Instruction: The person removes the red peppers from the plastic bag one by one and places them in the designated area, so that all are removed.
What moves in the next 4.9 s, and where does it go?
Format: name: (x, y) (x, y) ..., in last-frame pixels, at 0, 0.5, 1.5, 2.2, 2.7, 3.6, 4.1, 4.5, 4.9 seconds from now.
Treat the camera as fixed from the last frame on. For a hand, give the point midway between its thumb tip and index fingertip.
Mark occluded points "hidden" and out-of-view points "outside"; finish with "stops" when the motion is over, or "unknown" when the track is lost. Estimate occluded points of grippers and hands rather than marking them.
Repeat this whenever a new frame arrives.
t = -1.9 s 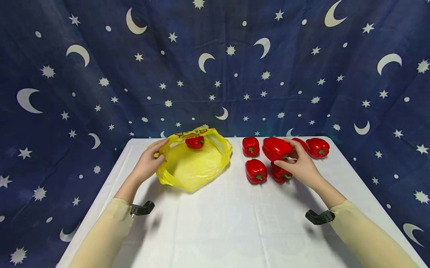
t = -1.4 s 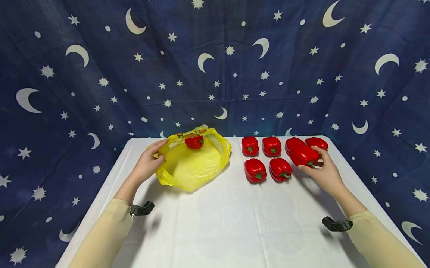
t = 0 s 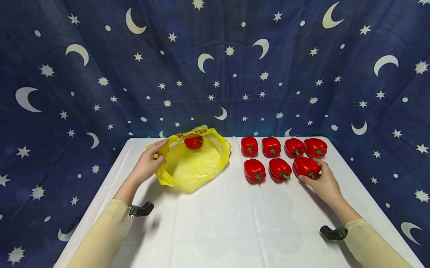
red bell pepper: (193, 142) (193, 142) (193, 142) (193, 142) (193, 142) (193, 142) (193, 142) (192, 146) (189, 157)
right hand: (310, 168) (309, 169) (291, 152) (213, 161) (202, 148) (199, 143) (198, 145) (197, 152) (196, 163)

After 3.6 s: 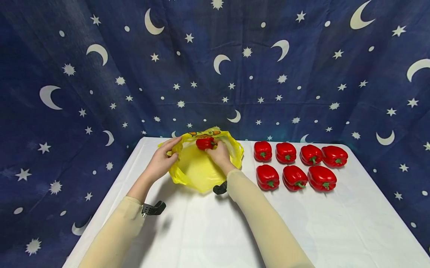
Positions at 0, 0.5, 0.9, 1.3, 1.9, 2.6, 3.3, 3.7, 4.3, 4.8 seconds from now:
red bell pepper: (206, 144) (205, 143) (204, 148) (201, 159) (200, 160) (201, 160) (202, 162) (202, 162) (206, 159) (218, 155)
right hand: (211, 145) (210, 147) (209, 154) (207, 165) (205, 159) (201, 161) (202, 163) (202, 164) (207, 160) (219, 155)

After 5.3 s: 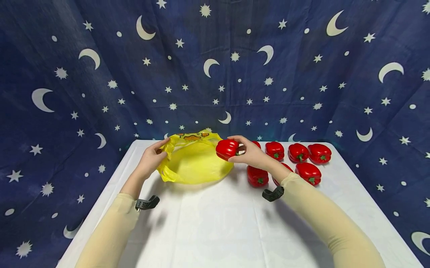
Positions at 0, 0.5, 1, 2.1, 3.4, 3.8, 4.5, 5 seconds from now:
red bell pepper: (228, 149) (253, 145) (278, 146) (327, 155) (335, 172) stops
right hand: (230, 149) (256, 145) (282, 145) (334, 155) (341, 171) stops

